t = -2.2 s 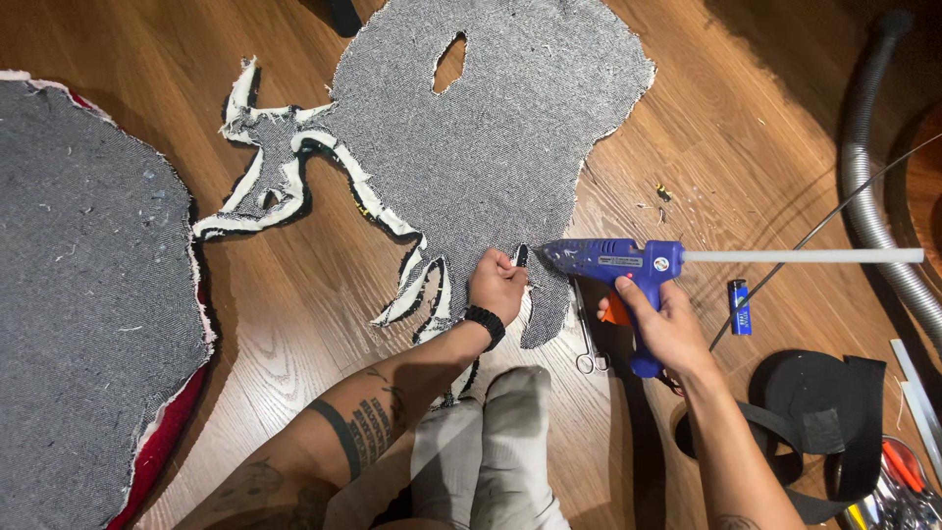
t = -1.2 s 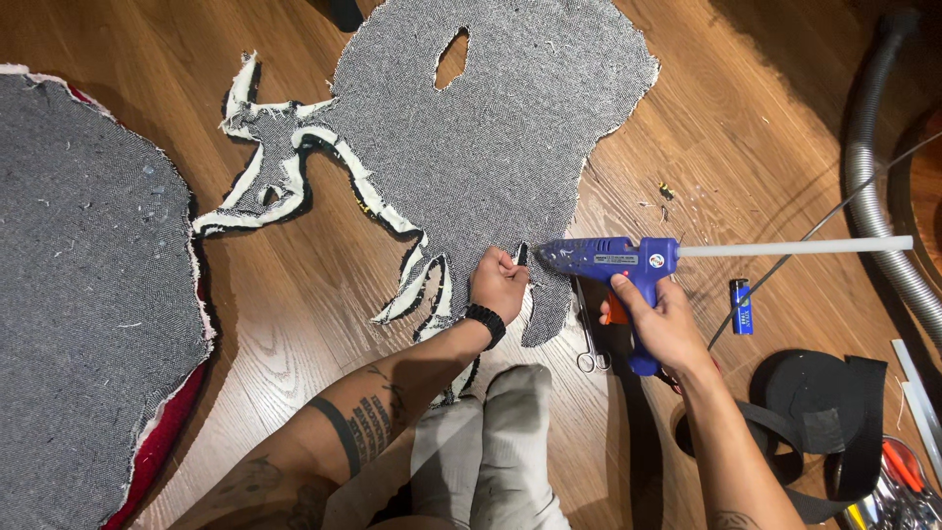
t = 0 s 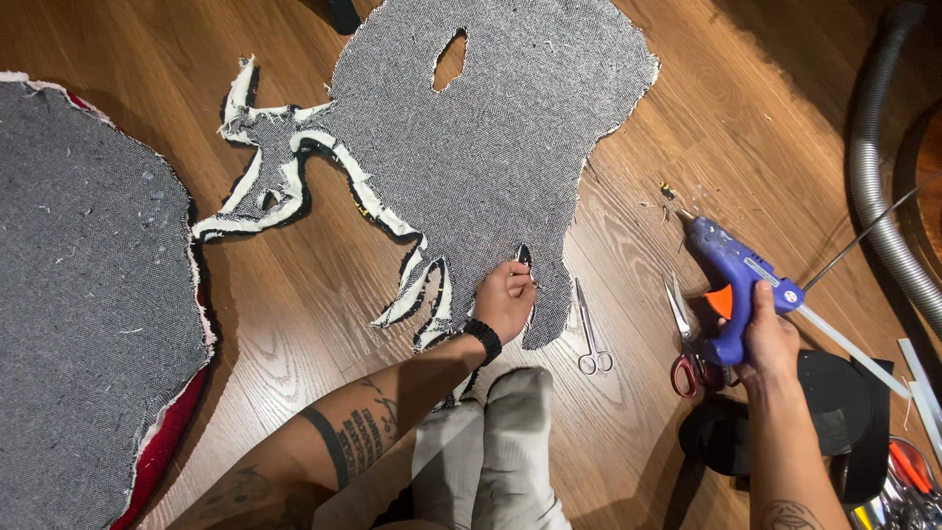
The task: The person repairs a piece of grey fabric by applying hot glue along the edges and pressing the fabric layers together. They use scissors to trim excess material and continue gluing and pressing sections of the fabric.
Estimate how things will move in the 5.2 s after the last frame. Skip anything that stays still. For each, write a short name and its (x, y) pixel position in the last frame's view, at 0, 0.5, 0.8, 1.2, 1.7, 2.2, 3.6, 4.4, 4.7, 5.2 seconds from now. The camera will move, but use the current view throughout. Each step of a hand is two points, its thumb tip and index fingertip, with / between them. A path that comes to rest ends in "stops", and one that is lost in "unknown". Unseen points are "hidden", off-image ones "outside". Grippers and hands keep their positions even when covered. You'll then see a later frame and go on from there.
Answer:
left hand: (533, 289)/(529, 271) (526, 289)/(531, 270) (519, 290)/(534, 279) (517, 279)/(535, 268) (515, 294)/(537, 267) (510, 290)/(540, 257) (514, 291)/(543, 258) stops
right hand: (763, 279)/(746, 304) (749, 296)/(768, 332) (576, 317)/(580, 306) (514, 317)/(522, 285) (520, 316)/(537, 278) (515, 312)/(539, 270) (520, 305)/(545, 267) (513, 326)/(535, 285) (522, 327)/(536, 311) (538, 329)/(547, 314)

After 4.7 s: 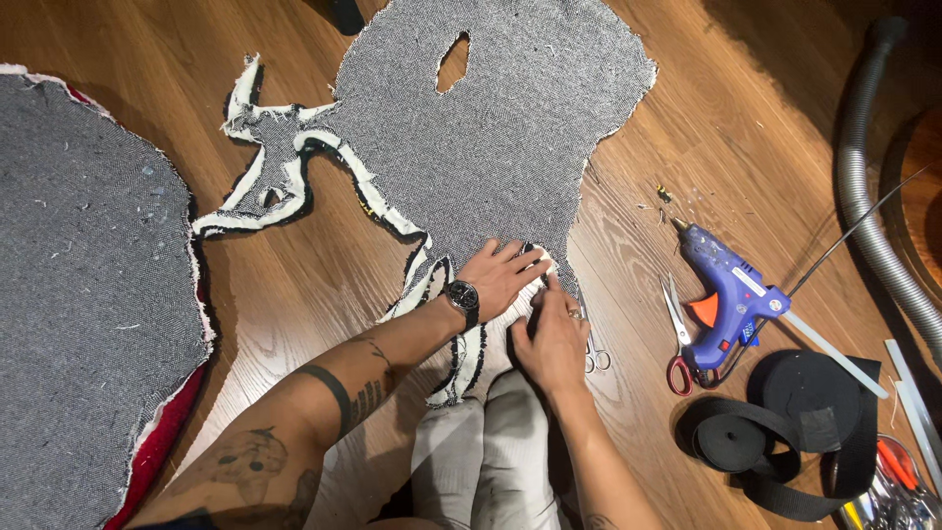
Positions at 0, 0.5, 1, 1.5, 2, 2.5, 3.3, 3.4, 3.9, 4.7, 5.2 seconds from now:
left hand: (516, 286)/(546, 262) (516, 288)/(546, 265) (515, 286)/(550, 264) (512, 299)/(549, 281) (514, 296)/(554, 277) (512, 296)/(554, 274) (522, 301)/(546, 260) (518, 302)/(546, 262) (523, 296)/(543, 255) (529, 304)/(554, 265) (569, 288)/(577, 276)
right hand: (523, 325)/(536, 310) (538, 327)/(548, 312) (529, 331)/(540, 320) (538, 326)/(545, 323) (537, 332)/(546, 327) (534, 339)/(543, 334) (534, 339)/(544, 334) (535, 339)/(545, 334) (536, 340)/(545, 336) (538, 342)/(547, 337) (617, 318)/(613, 297)

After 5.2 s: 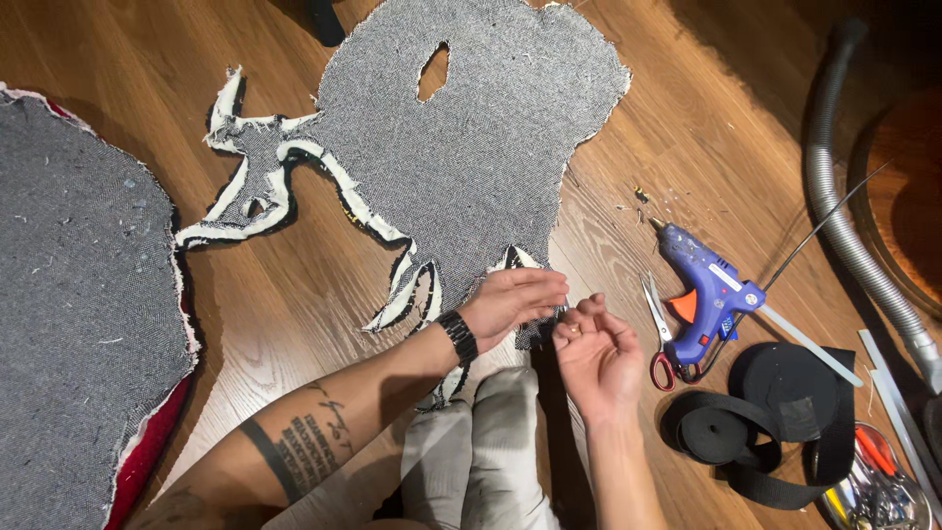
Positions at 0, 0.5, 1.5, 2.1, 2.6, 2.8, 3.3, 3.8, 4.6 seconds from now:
left hand: (556, 289)/(563, 277) (585, 297)/(588, 277) (584, 283)/(598, 274) (588, 280)/(594, 275) (577, 266)/(585, 262) (579, 263)/(588, 264) (583, 265)/(593, 268) (587, 261)/(587, 265) (532, 244)/(530, 268)
right hand: (603, 317)/(599, 297) (611, 319)/(609, 306) (636, 331)/(612, 286) (641, 328)/(613, 283) (640, 319)/(618, 278) (607, 291)/(607, 272) (605, 270)/(607, 261) (605, 259)/(597, 255) (680, 261)/(689, 247)

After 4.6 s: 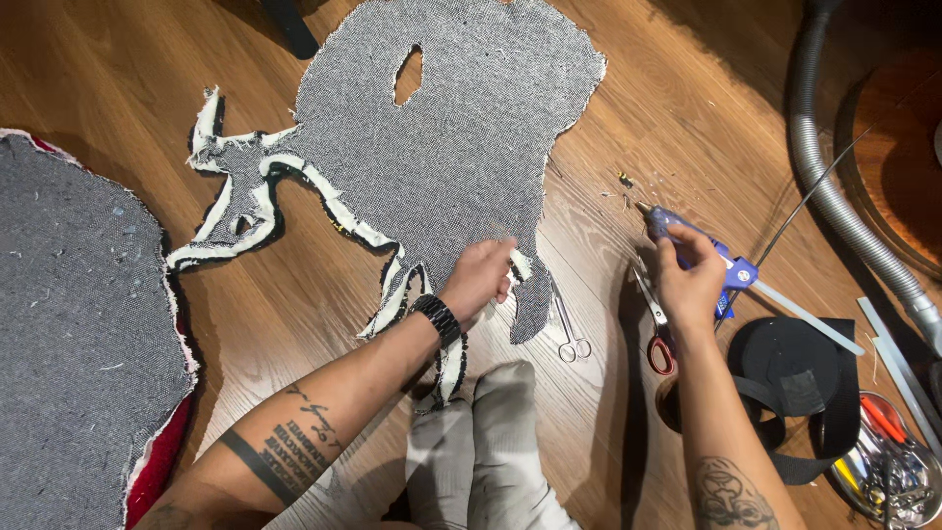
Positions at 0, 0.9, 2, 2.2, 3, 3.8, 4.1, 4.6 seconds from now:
blue hot glue gun: (704, 262) (731, 261) (732, 274) (728, 271) stops
left hand: (510, 237)/(510, 262) (524, 271)/(516, 273) (526, 306)/(513, 292) (524, 304)/(514, 288) (534, 296)/(523, 293) (534, 302)/(535, 295) (523, 300)/(522, 289) (525, 297)/(527, 293)
right hand: (661, 242)/(669, 228) (717, 296)/(753, 290) (721, 305)/(752, 312) (712, 304)/(750, 316) (518, 325)/(536, 305) (539, 322)/(536, 322) (541, 324)/(540, 323) (535, 299)/(535, 300)

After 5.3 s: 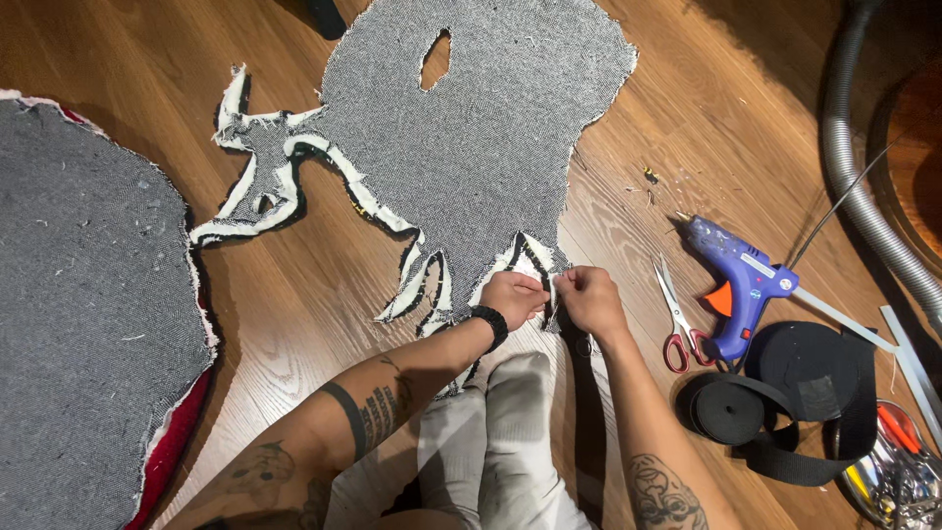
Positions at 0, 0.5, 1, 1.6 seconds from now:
left hand: (548, 297)/(544, 290) (547, 298)/(543, 290) (549, 315)/(554, 304) (545, 316)/(551, 304)

